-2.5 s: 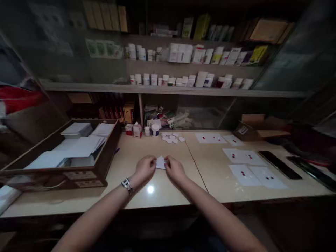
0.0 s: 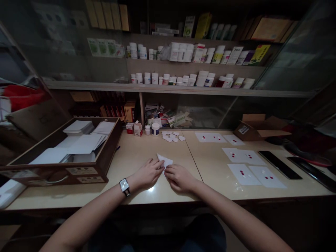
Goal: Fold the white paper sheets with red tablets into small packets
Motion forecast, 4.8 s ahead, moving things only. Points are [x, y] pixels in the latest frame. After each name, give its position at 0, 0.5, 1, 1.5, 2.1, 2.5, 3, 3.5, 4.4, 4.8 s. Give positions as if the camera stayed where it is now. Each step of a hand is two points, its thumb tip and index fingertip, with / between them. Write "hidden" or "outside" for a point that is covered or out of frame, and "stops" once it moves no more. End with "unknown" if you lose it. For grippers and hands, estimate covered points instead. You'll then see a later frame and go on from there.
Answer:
left hand: [161, 173]/[165, 170] [164, 179]/[163, 173] [159, 177]/[159, 178] unknown
right hand: [169, 180]/[164, 177] [170, 176]/[165, 176] [170, 174]/[165, 175] [172, 173]/[164, 170] [170, 171]/[163, 167] [173, 171]/[163, 166] [166, 167]/[162, 162] [165, 164]/[162, 154] [165, 163]/[162, 157] [168, 163]/[164, 161]

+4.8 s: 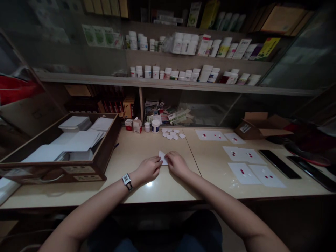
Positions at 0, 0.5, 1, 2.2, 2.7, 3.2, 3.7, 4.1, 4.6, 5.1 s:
folded white paper tablet packet: [163, 159] [165, 159] [164, 159] [154, 149] [154, 151] [157, 149] [159, 151] [161, 156] [159, 157] [158, 156]
left hand: [159, 167]/[165, 165] [160, 166]/[164, 165] [159, 163]/[160, 164] [156, 155]/[152, 151] [154, 155]/[154, 152] [157, 152]/[154, 150] [158, 152]/[154, 154] [160, 156]/[157, 156] [157, 153]/[155, 155] [155, 152]/[155, 153]
right hand: [168, 161]/[164, 159] [170, 168]/[169, 166] [165, 160]/[162, 155] [161, 153]/[157, 153] [162, 156]/[157, 157] [161, 153]/[160, 142] [158, 153]/[160, 151] [157, 155]/[160, 154] [159, 153]/[156, 154] [163, 155]/[155, 155]

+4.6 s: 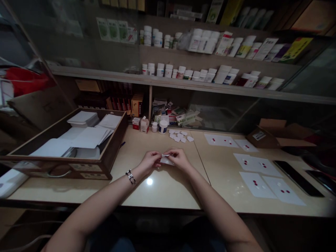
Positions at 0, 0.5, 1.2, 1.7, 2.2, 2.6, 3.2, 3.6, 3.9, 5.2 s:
folded white paper tablet packet: [166, 160] [165, 159] [163, 162] [163, 162] [163, 161] [164, 162] [160, 151] [161, 151] [162, 150] [163, 157]
right hand: [166, 156]/[163, 157] [170, 158]/[162, 158] [165, 160]/[161, 159] [164, 159]/[162, 159] [162, 162]/[162, 159] [165, 162]/[162, 159] [165, 154]/[163, 155] stops

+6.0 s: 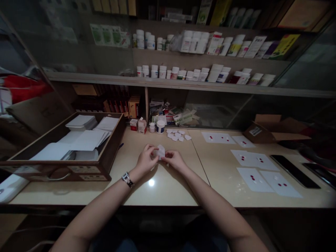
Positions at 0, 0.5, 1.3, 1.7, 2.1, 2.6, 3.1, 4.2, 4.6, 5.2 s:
folded white paper tablet packet: [161, 153] [160, 154] [166, 162] [166, 162] [162, 155] [162, 150] [162, 150] [164, 154] [163, 157] [160, 157]
left hand: [157, 155]/[159, 150] [156, 156]/[158, 155] [164, 163]/[165, 163] [163, 161]/[165, 162] [161, 157]/[162, 158] [163, 154]/[161, 153] [164, 154]/[159, 156] [165, 156]/[162, 157] [164, 155]/[163, 157] [161, 152]/[160, 154]
right hand: [160, 158]/[163, 158] [159, 161]/[161, 159] [168, 172]/[163, 167] [168, 170]/[161, 167] [161, 163]/[160, 159] [160, 157]/[162, 158] [161, 155]/[162, 156] [163, 154]/[168, 156] [163, 154]/[163, 155] [166, 158]/[160, 157]

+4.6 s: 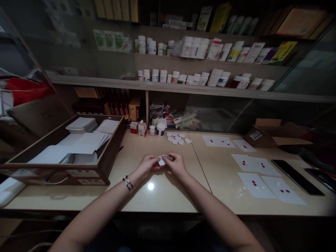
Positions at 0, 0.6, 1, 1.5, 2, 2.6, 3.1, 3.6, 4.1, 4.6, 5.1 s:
right hand: [163, 157]/[163, 159] [165, 161]/[160, 161] [162, 165]/[158, 161] [160, 161]/[162, 165] [160, 161]/[162, 164] [159, 163]/[162, 163] [159, 161]/[161, 163] [160, 159]/[161, 161] stops

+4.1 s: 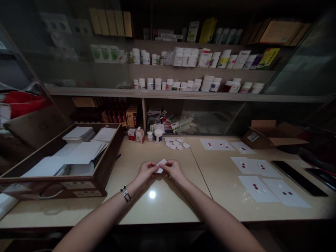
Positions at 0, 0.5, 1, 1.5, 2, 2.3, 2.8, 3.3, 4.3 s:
left hand: [162, 166]/[157, 168] [162, 168]/[159, 171] [161, 166]/[158, 170] [159, 166]/[156, 167] [157, 165]/[154, 166] [158, 167]/[155, 165] [159, 169]/[156, 167] [158, 172]/[157, 170] [160, 167]/[158, 165]

